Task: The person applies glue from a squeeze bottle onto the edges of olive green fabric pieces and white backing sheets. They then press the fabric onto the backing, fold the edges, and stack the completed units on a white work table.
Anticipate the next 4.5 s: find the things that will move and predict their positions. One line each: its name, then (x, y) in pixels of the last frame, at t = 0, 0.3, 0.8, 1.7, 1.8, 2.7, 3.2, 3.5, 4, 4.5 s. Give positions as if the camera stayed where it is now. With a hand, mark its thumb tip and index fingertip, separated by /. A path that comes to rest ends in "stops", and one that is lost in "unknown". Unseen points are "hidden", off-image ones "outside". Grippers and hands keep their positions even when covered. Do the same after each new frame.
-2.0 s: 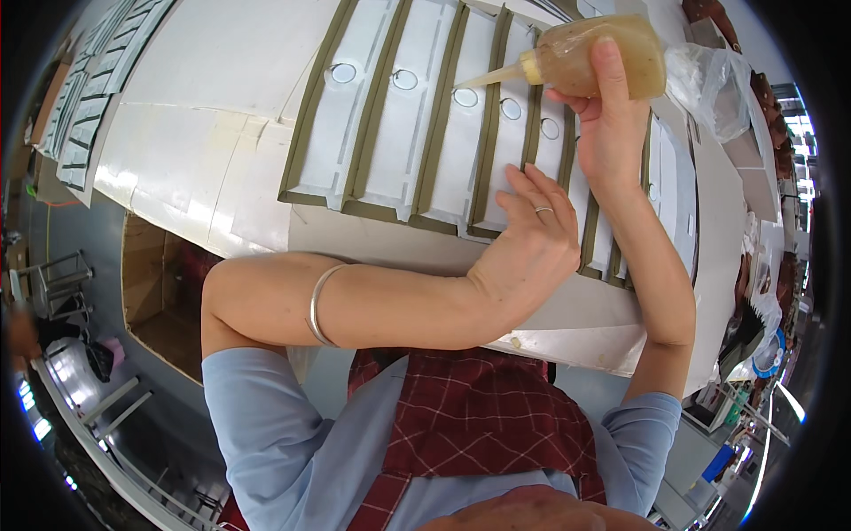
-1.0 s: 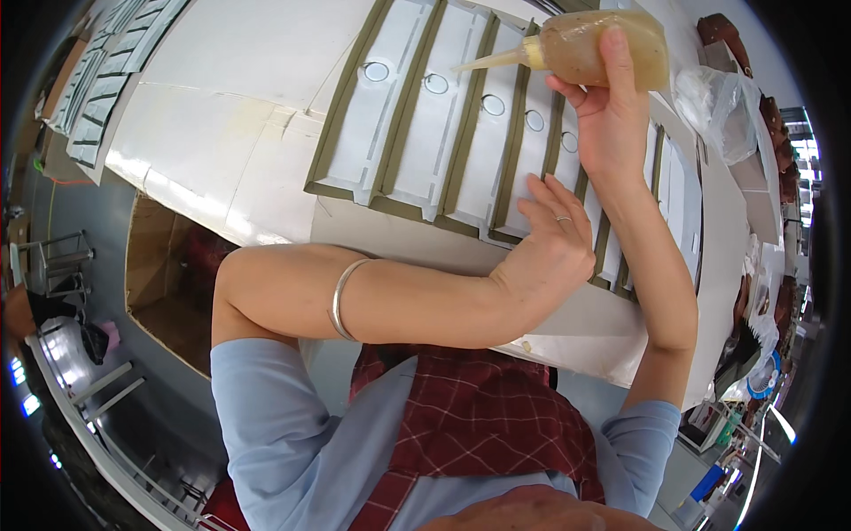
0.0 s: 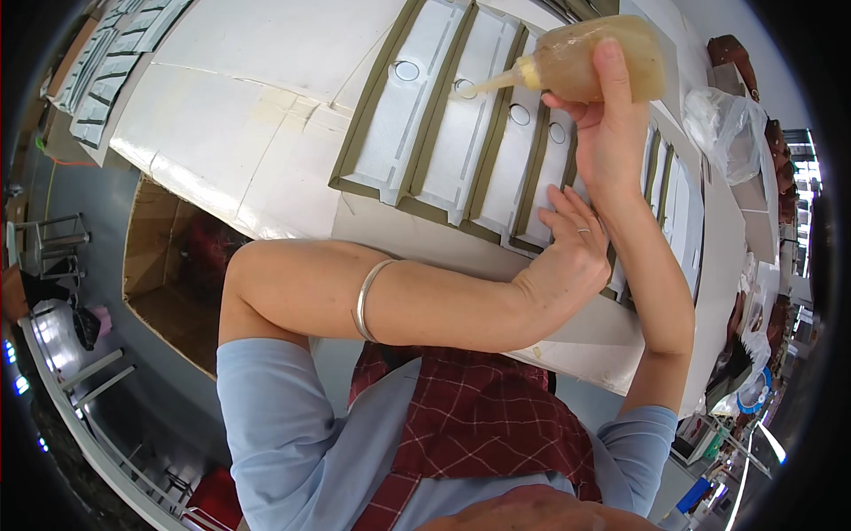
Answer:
amber glue squeeze bottle: (590, 61) (587, 64) (559, 17) (503, 13) (509, 10) (797, 253) (716, 340) (716, 338) (724, 351) (724, 351)
left hand: (560, 246)/(579, 201) (561, 248)/(579, 202) (557, 247)/(575, 202) (559, 249)/(572, 203) (559, 248)/(572, 202) (559, 272)/(566, 204) (564, 266)/(554, 194) (557, 258)/(554, 194) (378, 85)/(365, 39) (286, 87)/(305, 97)
right hand: (609, 44)/(583, 36) (603, 45)/(578, 39) outside outside outside (786, 253)/(798, 230) (718, 332)/(717, 330) (708, 328)/(709, 325) (739, 212)/(745, 206) (756, 162)/(744, 160)

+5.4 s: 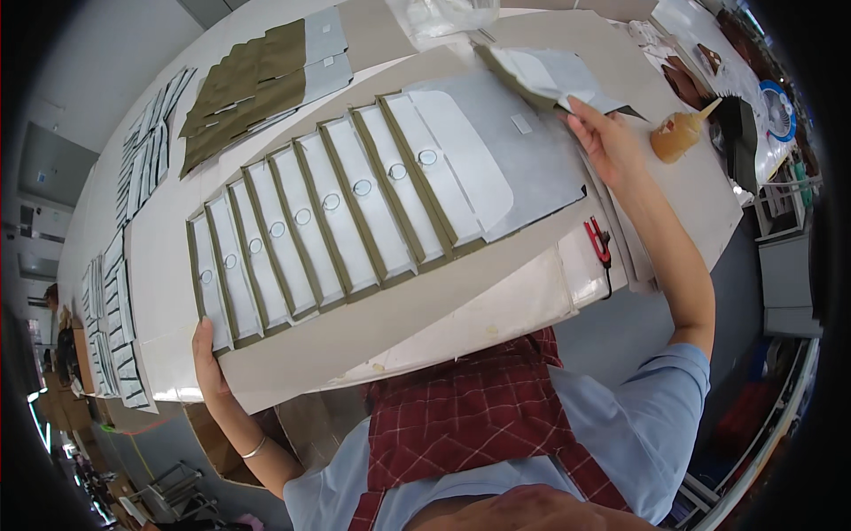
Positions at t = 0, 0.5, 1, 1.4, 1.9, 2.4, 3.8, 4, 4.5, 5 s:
cardboard sheet with row of white-backed olive pieces: (372, 219) (357, 222) (357, 223) (377, 221) (356, 228) (370, 170) outside outside stops
olive fabric piece with white and grey backing: (552, 78) (517, 169) (508, 162) (520, 158) (513, 150) (552, 51) outside outside stops
cardboard sheet with overlapping olive fabric panels: (277, 80) (277, 80) (277, 80) (277, 80) (277, 80) (277, 80) (277, 80) (277, 80) (311, 128) (294, 120)
left hand: (201, 319)/(216, 311) (211, 317)/(222, 307) (230, 326)/(228, 310) (225, 333)/(222, 318) (241, 338)/(236, 322) (141, 313)/(129, 301) outside outside (191, 177)/(186, 200) (186, 184)/(183, 182)
right hand: (577, 101)/(573, 100) (541, 179)/(536, 164) (538, 187)/(534, 176) (575, 178)/(573, 156) (569, 131)/(560, 125) (640, 36)/(631, 30) (679, 20)/(678, 25) (700, 35)/(701, 39) (443, 62)/(425, 45) (421, 41)/(415, 29)

